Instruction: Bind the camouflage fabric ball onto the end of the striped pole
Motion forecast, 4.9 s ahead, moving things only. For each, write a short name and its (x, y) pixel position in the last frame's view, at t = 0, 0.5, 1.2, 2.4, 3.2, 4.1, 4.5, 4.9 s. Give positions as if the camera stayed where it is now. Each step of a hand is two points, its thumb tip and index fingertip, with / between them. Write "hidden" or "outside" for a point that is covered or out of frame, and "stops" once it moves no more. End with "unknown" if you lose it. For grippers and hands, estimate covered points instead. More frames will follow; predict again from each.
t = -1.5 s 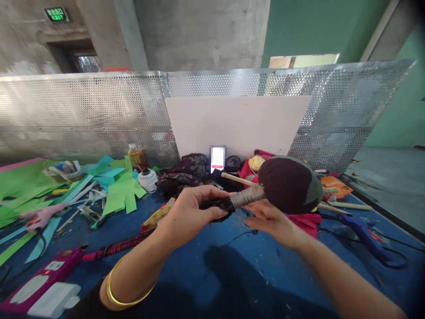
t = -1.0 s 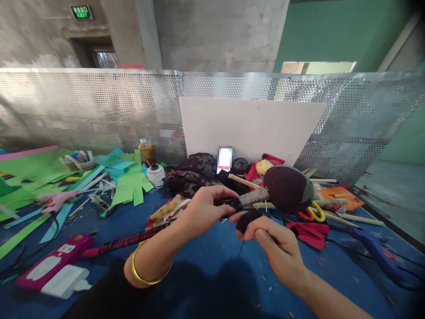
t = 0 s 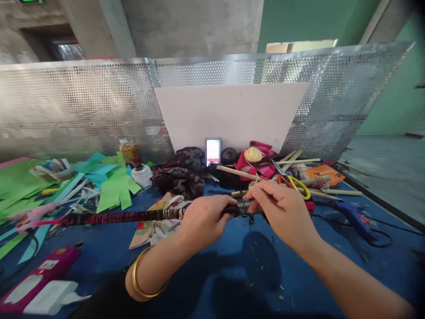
striped pole with camouflage fabric ball: (176, 214) (177, 214) (174, 211) (179, 215) (173, 219) (175, 215) (176, 213) (167, 205)
grey twine strand: (248, 199) (247, 201) (249, 201) (239, 190) (235, 202) (246, 202) (247, 201) (259, 202)
left hand: (228, 215)/(236, 205) (231, 218)/(236, 210) (227, 214)/(238, 213) (217, 205)/(220, 193) (222, 205)/(227, 194) (231, 218)/(237, 213) (232, 219)/(240, 217) (220, 204)/(230, 199)
right hand: (252, 190)/(248, 200) (249, 186)/(247, 199) (249, 189)/(249, 200) (247, 192)/(242, 178) (233, 233)/(231, 245) (249, 190)/(245, 201) (249, 190)/(245, 200) (269, 205)/(280, 214)

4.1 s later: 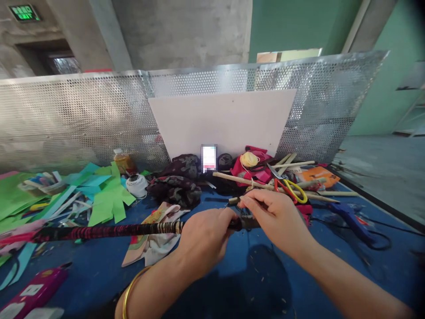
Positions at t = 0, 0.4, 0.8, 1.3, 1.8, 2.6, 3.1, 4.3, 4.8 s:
striped pole with camouflage fabric ball: (169, 228) (170, 226) (161, 218) (150, 214) (172, 226) (168, 232) (170, 228) (173, 226) (156, 220)
grey twine strand: (242, 211) (243, 210) (255, 210) (256, 188) (248, 195) (230, 211) (231, 212) (238, 209) (251, 200)
left hand: (228, 228)/(234, 222) (229, 229)/(238, 226) (216, 214)/(226, 208) (208, 212)/(218, 202) (216, 215)/(220, 202) (217, 215)/(223, 203) (219, 215)/(226, 206) (228, 226)/(237, 222) (210, 208)/(218, 197)
right hand: (244, 198)/(241, 209) (244, 198)/(241, 208) (265, 213)/(276, 223) (272, 187)/(276, 194) unknown

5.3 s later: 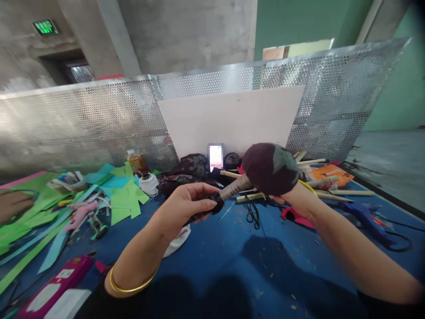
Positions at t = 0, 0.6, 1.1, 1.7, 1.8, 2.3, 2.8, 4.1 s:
striped pole with camouflage fabric ball: (193, 215) (187, 207) (221, 210) (225, 209) (225, 209) (225, 210) (201, 220) (178, 235)
grey twine strand: (240, 195) (241, 185) (254, 184) (256, 188) (256, 188) (256, 193) (245, 198) (242, 200)
left hand: (218, 205)/(220, 195) (214, 175)/(218, 180) (247, 188)/(249, 193) (248, 190)/(250, 193) (248, 191)/(250, 193) (251, 191)/(250, 191) (237, 205)/(236, 202) (233, 217)/(238, 200)
right hand: (259, 180)/(260, 186) (253, 199)/(254, 209) (259, 188)/(264, 189) (259, 189)/(265, 190) (259, 189)/(263, 191) (253, 197)/(249, 189) (249, 206)/(246, 221) (249, 203)/(249, 208)

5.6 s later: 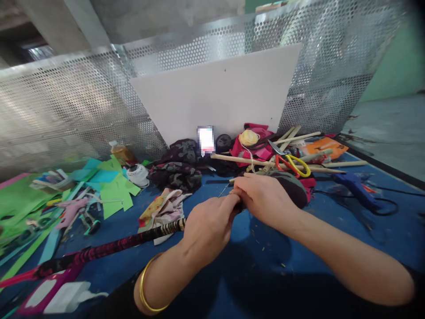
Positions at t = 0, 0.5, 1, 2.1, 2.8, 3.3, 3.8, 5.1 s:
striped pole with camouflage fabric ball: (171, 227) (169, 220) (155, 214) (157, 221) (173, 214) (179, 214) (177, 221) (184, 234)
grey twine strand: (228, 186) (229, 188) (231, 187) (224, 191) (215, 200) (213, 204) (226, 192) (238, 194)
left hand: (233, 211)/(237, 207) (230, 211)/(235, 205) (212, 195)/(219, 184) (204, 203)/(211, 188) (206, 205)/(213, 187) (210, 200)/(218, 193) (218, 200)/(220, 215) (230, 211)/(236, 212)
right hand: (238, 189)/(243, 198) (234, 190)/(238, 199) (243, 199)/(241, 199) (228, 211)/(223, 199) (224, 223)/(231, 239) (221, 238)/(222, 257) (235, 185)/(235, 193) (236, 177)/(239, 183)

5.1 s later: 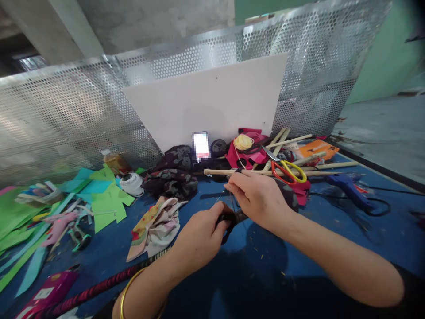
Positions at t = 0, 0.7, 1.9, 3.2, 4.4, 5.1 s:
striped pole with camouflage fabric ball: (178, 247) (178, 246) (148, 240) (158, 231) (178, 227) (175, 230)
grey twine strand: (233, 202) (229, 192) hidden (211, 203) (224, 193) (221, 198)
left hand: (226, 220)/(233, 221) (229, 226)/(235, 218) (193, 211)/(204, 204) (202, 208)/(208, 197) (196, 200)/(201, 175) (213, 219)/(215, 220)

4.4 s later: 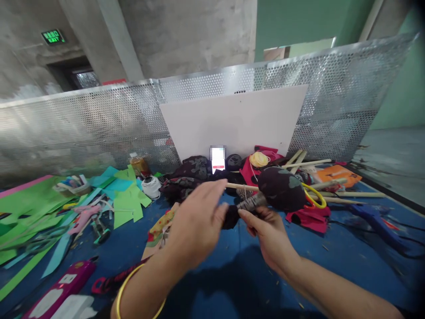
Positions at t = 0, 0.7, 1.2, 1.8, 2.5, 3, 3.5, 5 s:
striped pole with camouflage fabric ball: (203, 230) (199, 233) (198, 234) (196, 225) (188, 232) (181, 231) (184, 223) (107, 206)
grey twine strand: (247, 205) (244, 209) (242, 211) (239, 201) (236, 218) (248, 209) (253, 202) (225, 174)
left hand: (223, 207)/(227, 184) (234, 229)/(235, 230) (233, 221)/(230, 234) (226, 209)/(231, 211) (230, 214)/(235, 212) (235, 224)/(236, 224) (236, 223)/(245, 218) (162, 185)/(172, 175)
right hand: (240, 209)/(245, 218) (235, 217)/(239, 223) (235, 216)/(235, 221) (243, 208)/(240, 210) (239, 248)/(230, 252) (251, 198)/(241, 201) (253, 191)/(245, 197) (238, 170)/(241, 173)

